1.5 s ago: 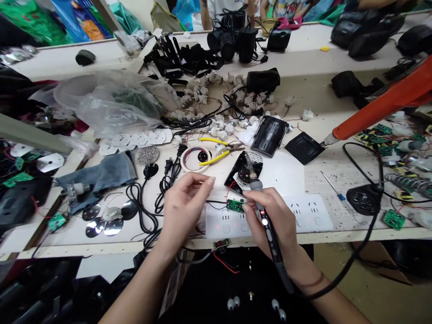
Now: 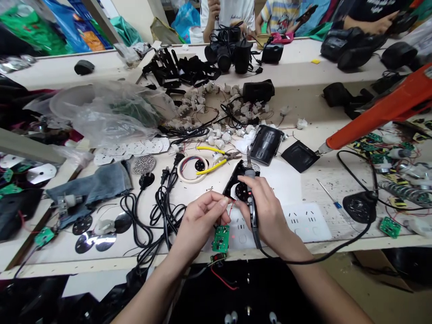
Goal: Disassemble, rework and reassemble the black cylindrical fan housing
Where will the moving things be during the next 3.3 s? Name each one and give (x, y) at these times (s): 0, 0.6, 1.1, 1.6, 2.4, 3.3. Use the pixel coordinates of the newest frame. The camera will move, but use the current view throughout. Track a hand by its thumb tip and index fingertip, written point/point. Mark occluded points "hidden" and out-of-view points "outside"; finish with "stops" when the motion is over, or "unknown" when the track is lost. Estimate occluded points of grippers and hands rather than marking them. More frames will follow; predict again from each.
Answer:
grey and black soldering iron: (253, 207) (255, 204) (256, 202) (258, 203) (325, 260) (303, 248)
small green circuit board with yellow transformer: (221, 238) (224, 239) (229, 241) (232, 239) stops
left hand: (231, 199)/(229, 208) (232, 206)/(229, 211) (238, 207)/(232, 213) stops
right hand: (241, 198)/(238, 178) (244, 199)/(238, 177) (244, 199)/(241, 177) (246, 202)/(242, 179) (318, 254)/(293, 230) (278, 233)/(264, 220)

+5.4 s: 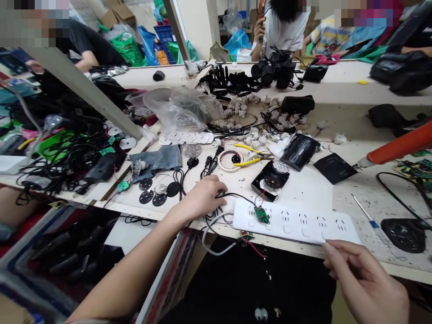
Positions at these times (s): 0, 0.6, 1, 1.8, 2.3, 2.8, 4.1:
bundled black power cord: (211, 205) (202, 194) (182, 199) (269, 208) outside (406, 213) (341, 200)
small green circuit board with yellow transformer: (261, 215) (261, 215) (261, 215) (289, 222) (295, 198) (299, 184) (299, 184)
left hand: (225, 196)/(227, 193) (206, 181)/(200, 165) (185, 181)/(177, 167) (287, 221)/(278, 221) outside (280, 203)/(270, 171) (262, 196)/(248, 177)

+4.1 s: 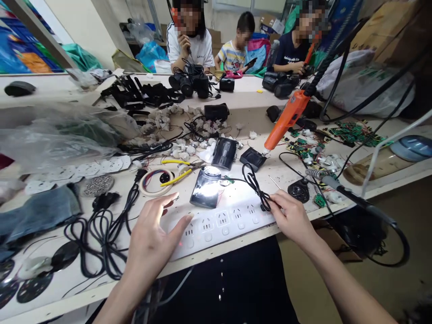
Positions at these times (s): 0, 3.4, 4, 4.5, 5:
grey and black soldering iron: (351, 195) (351, 195) (351, 195) (349, 193) (317, 262)
bundled black power cord: (257, 187) (271, 179) stops
loosely looped black power cord: (101, 236) (109, 251) (110, 243) (109, 241) (101, 246)
small green circuit board: hidden hidden (219, 211) (217, 207) (198, 198)
left hand: (190, 212)/(176, 196) (80, 231)/(62, 225) (210, 215)/(214, 217) (218, 200)/(214, 187) (193, 190)/(184, 195)
right hand: (269, 200)/(264, 205) (201, 256)/(195, 265) (275, 218)/(272, 216) (331, 184)/(332, 173) (303, 251)/(304, 239)

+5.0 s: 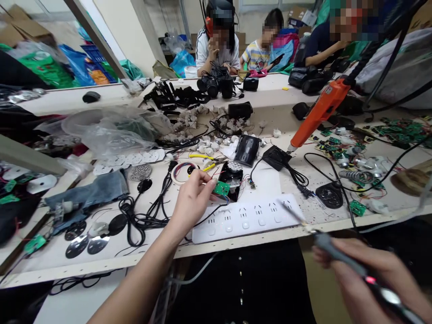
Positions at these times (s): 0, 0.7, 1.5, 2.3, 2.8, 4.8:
grey and black soldering iron: (354, 266) (279, 241) (317, 254) (286, 250) (288, 247) hidden
loosely looped black power cord: (145, 218) (136, 220) (140, 222) (140, 220) (140, 218) (191, 168)
small green circuit board: (222, 189) (223, 190) (237, 197) (239, 201) (239, 200) hidden
left hand: (218, 180)/(210, 184) (222, 189)/(219, 183) (238, 207)/(242, 192) (238, 216)/(246, 194) (237, 216)/(246, 194) (307, 157)/(314, 158)
right hand: (335, 254)/(337, 241) (272, 233)/(267, 223) (295, 245)/(290, 237) (276, 244)/(268, 237) (279, 241)/(272, 236) unknown

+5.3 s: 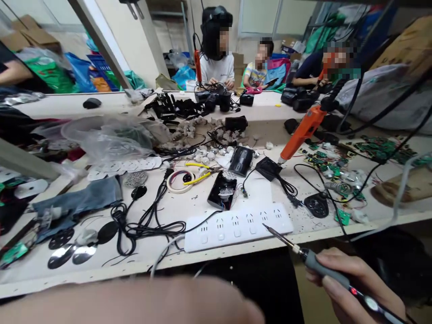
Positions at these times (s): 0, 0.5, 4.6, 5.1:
grey and black soldering iron: (339, 280) (357, 289) (350, 178) (350, 178)
right hand: (326, 279)/(325, 267) (332, 279)/(325, 260) (322, 214)/(332, 220) (253, 186)/(242, 184)

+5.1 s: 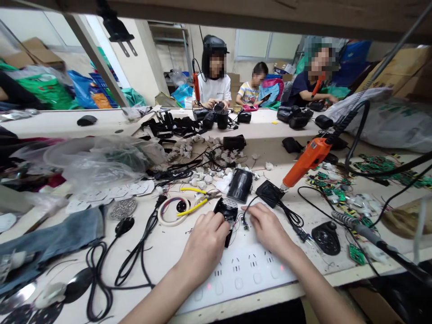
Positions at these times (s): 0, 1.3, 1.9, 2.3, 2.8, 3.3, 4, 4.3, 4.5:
white motor assembly with black perforated disc: (228, 217) (225, 215) (226, 217) (225, 216) (222, 218) stops
small green circuit board with yellow transformer: (245, 223) (223, 244) (226, 248) (223, 249) (219, 249) (218, 250) (218, 254) (216, 253) (215, 251)
left hand: (224, 228)/(226, 236) (209, 221)/(217, 224) (209, 222)/(216, 226) (211, 223)/(214, 228) (205, 234)/(217, 235) (205, 230)/(213, 237) (203, 229)/(205, 239) (202, 230)/(207, 240) (203, 230)/(209, 238)
right hand: (254, 216)/(241, 214) (235, 238)/(225, 244) (246, 227)/(236, 229) (245, 229)/(232, 230) (243, 224)/(234, 230) (242, 225)/(233, 230) (238, 232)/(227, 234) (242, 229)/(230, 233) (242, 227)/(231, 232)

